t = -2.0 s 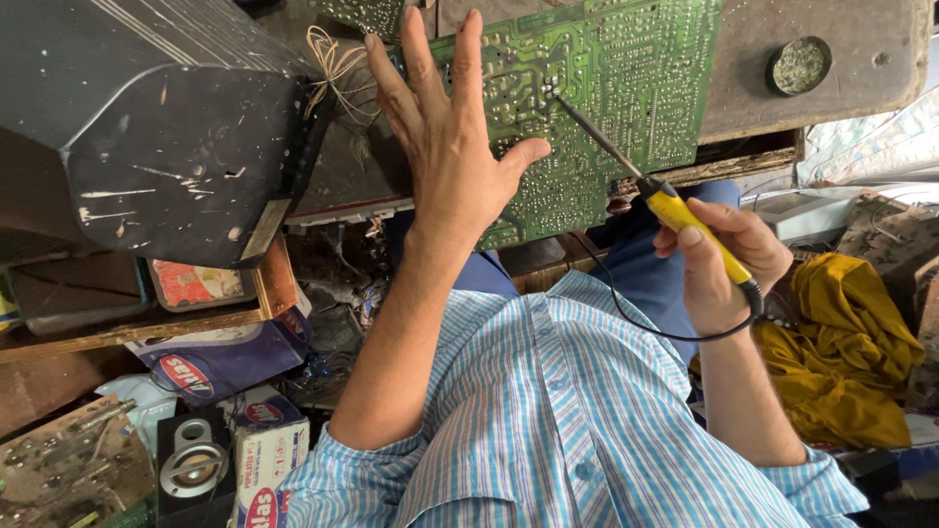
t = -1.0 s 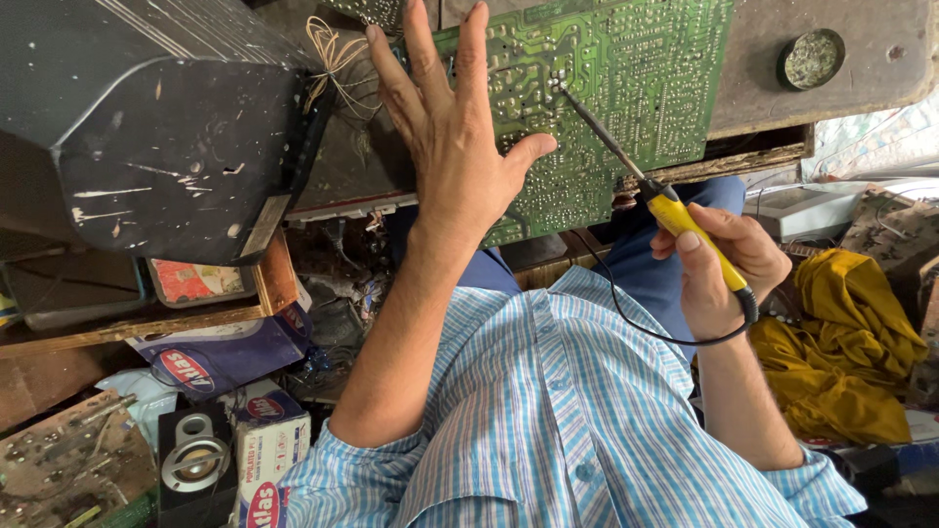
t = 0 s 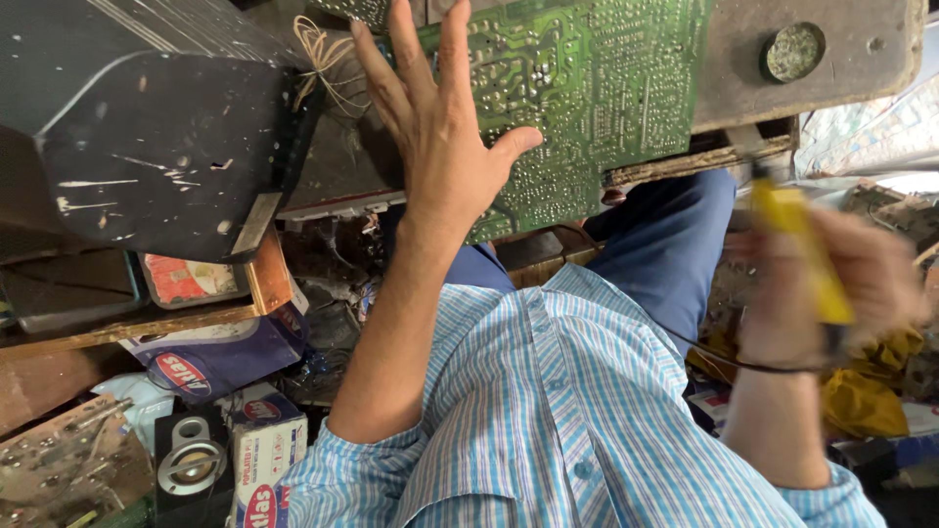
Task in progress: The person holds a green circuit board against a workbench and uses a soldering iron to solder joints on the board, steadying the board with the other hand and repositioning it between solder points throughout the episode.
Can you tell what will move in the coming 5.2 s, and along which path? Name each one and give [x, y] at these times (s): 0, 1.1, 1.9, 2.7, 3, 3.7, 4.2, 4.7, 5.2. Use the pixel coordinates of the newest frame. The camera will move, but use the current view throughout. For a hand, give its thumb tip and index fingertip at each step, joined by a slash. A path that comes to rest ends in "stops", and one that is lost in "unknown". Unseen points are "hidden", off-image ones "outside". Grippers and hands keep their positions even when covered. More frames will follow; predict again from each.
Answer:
yellow soldering iron: [779, 208] [662, 197] [666, 195] [675, 185] [671, 186] [666, 191] [668, 185] [681, 178] [675, 179]
right hand: [797, 223]/[805, 214] [686, 218]/[694, 216] [691, 216]/[693, 200] [699, 201]/[697, 192] [696, 204]/[697, 195] [695, 212]/[691, 200] [695, 202]/[691, 196] [713, 194]/[705, 185] [708, 199]/[706, 183]

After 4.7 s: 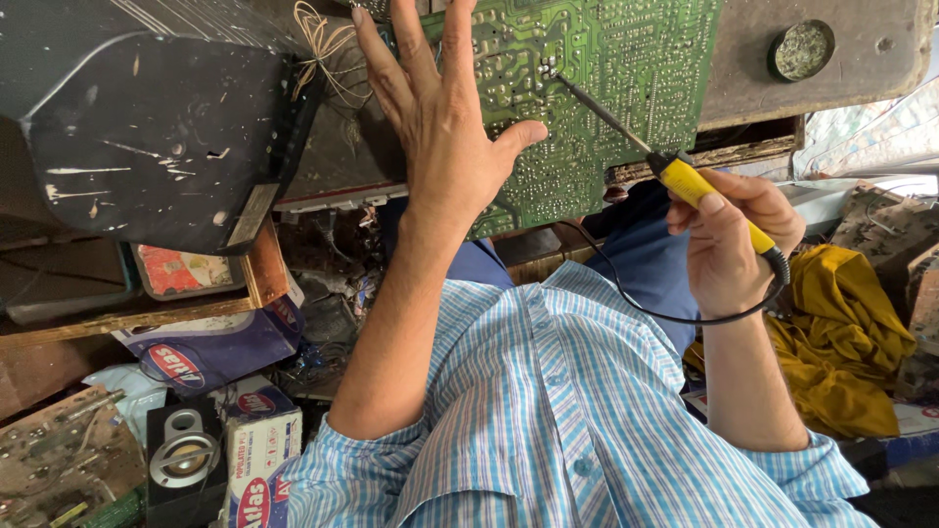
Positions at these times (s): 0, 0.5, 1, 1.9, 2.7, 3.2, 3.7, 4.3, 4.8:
yellow soldering iron: [684, 179] [677, 179] [670, 190] [795, 158] [853, 156] [671, 185] [651, 183] stops
left hand: [540, 124]/[460, 8] [539, 124]/[460, 5] [541, 123]/[460, 3] [533, 127]/[457, 7] [530, 125]/[452, 1] [545, 114]/outside [545, 120]/outside [541, 119]/outside [543, 121]/outside
right hand: [715, 195]/[707, 186] [710, 200]/[708, 184] [700, 208]/[699, 193] [834, 190]/[834, 186] [860, 182]/[876, 170] [693, 206]/[696, 193] [659, 209]/[678, 187] stops

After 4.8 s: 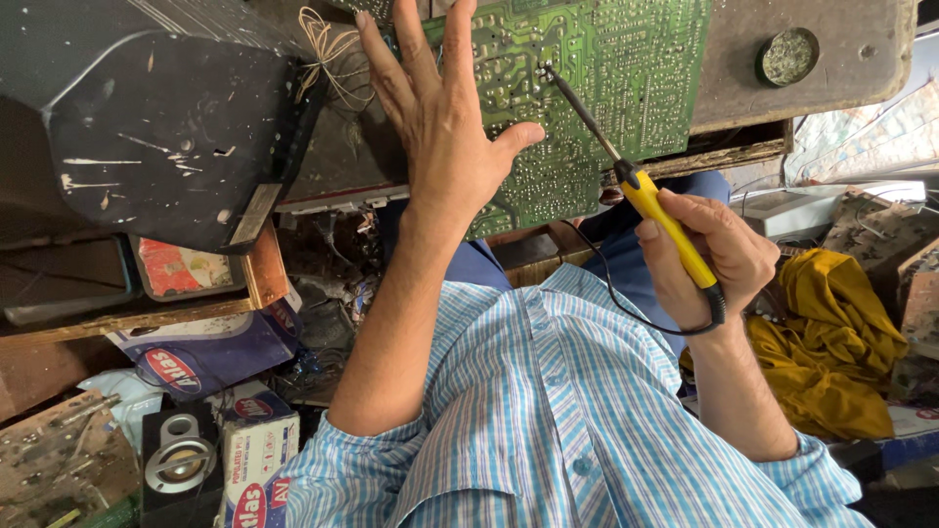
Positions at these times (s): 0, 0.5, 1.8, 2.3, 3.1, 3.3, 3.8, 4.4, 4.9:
yellow soldering iron: [640, 189] [641, 190] [644, 185] [759, 177] [761, 128] [693, 171] [649, 194] [691, 147] [692, 132]
left hand: [539, 127]/[464, 4] [539, 125]/[463, 1] [539, 119]/[461, 5] [541, 124]/outside [517, 141]/[448, 21] [518, 141]/[448, 18] [540, 128]/[461, 5] [564, 82]/outside [574, 66]/outside
right hand: [647, 214]/[668, 192] [649, 213]/[668, 192] [664, 201]/[666, 190] [788, 190]/[792, 187] [803, 169]/[805, 140] [714, 189]/[728, 167] [669, 216]/[676, 200] [709, 165]/[679, 162] [711, 145]/[689, 144]

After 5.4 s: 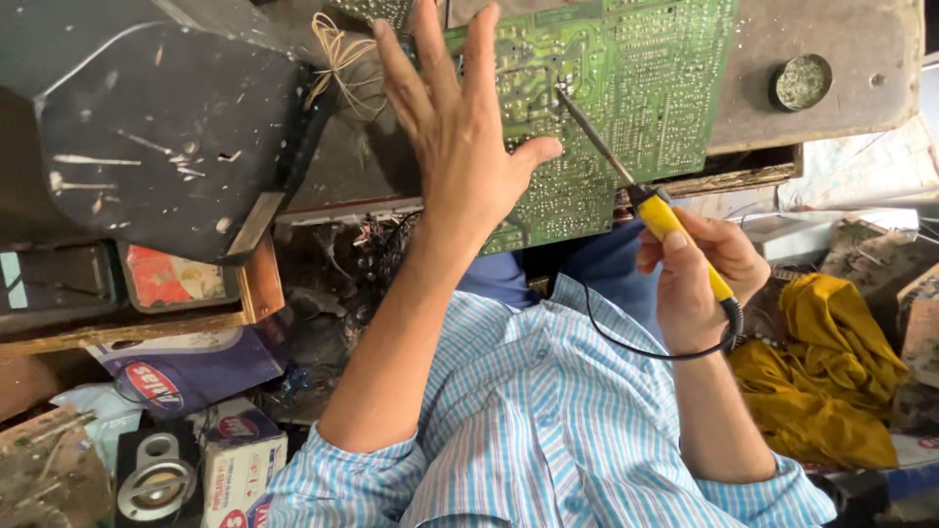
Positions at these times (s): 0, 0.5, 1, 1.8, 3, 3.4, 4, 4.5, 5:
yellow soldering iron: [656, 214] [646, 221] [655, 209] [630, 209] [633, 235] [845, 217] [823, 169] [655, 236] [651, 226]
large green circuit board: [580, 114] [575, 118] [578, 114] [562, 118] [577, 123] [575, 124] [566, 132] [573, 123] [574, 122]
left hand: [559, 142]/[492, 5] [551, 149]/[481, 15] [558, 147]/[483, 30] [525, 163]/[456, 44] [522, 123]/[503, 56] [522, 121]/[499, 54] [514, 128]/[488, 68] [514, 127]/[493, 63] [516, 124]/[498, 61]
right hand: [681, 233]/[677, 220] [663, 240]/[666, 224] [676, 227]/[674, 212] [649, 223]/[650, 208] [654, 251]/[663, 245] [829, 213]/[824, 213] [843, 183]/[847, 186] [674, 258]/[680, 246] [666, 241]/[673, 227]

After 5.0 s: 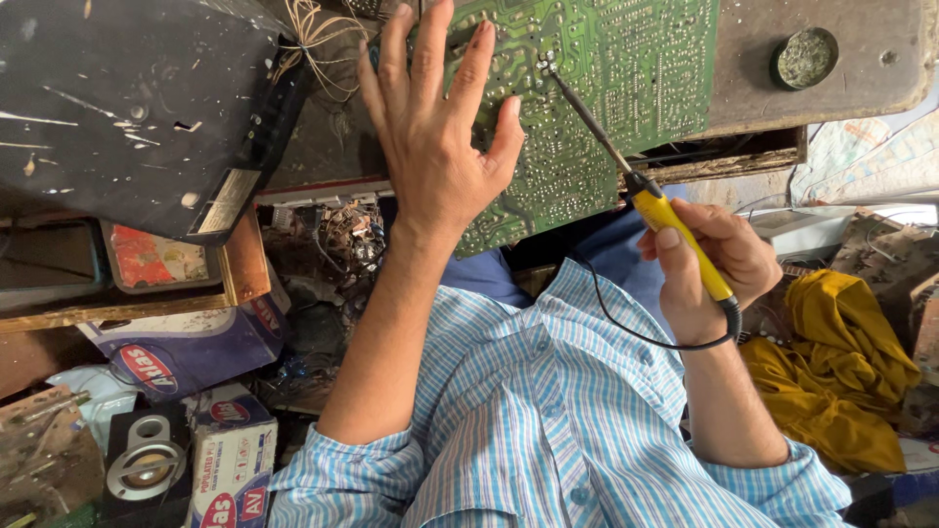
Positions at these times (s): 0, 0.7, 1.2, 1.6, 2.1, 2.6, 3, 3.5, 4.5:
yellow soldering iron: [654, 208] [648, 211] [676, 191] [661, 201] [660, 196] [704, 173] [709, 149] [701, 155] [656, 199]
right hand: [670, 224]/[679, 210] [661, 225]/[674, 209] [707, 206]/[695, 205] [676, 225]/[690, 203] [673, 221]/[693, 197] [733, 189]/[724, 175] [747, 155]/[727, 153] [734, 160]/[709, 157] [660, 227]/[676, 201]

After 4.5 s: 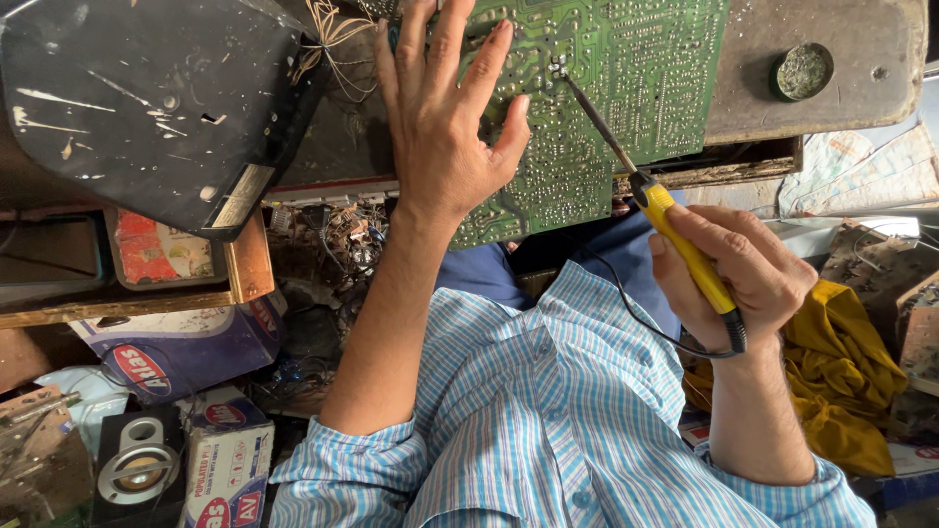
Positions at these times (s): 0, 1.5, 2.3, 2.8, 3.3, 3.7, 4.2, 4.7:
yellow soldering iron: [657, 204] [654, 199] [639, 210] [633, 210] [645, 185] [719, 172] [877, 171] [862, 154]
right hand: [661, 231]/[677, 205] [661, 218]/[681, 201] [647, 238]/[666, 219] [640, 234]/[656, 216] [656, 206]/[670, 180] [746, 189]/[747, 177] [882, 183]/[888, 174] [875, 170]/[878, 165]

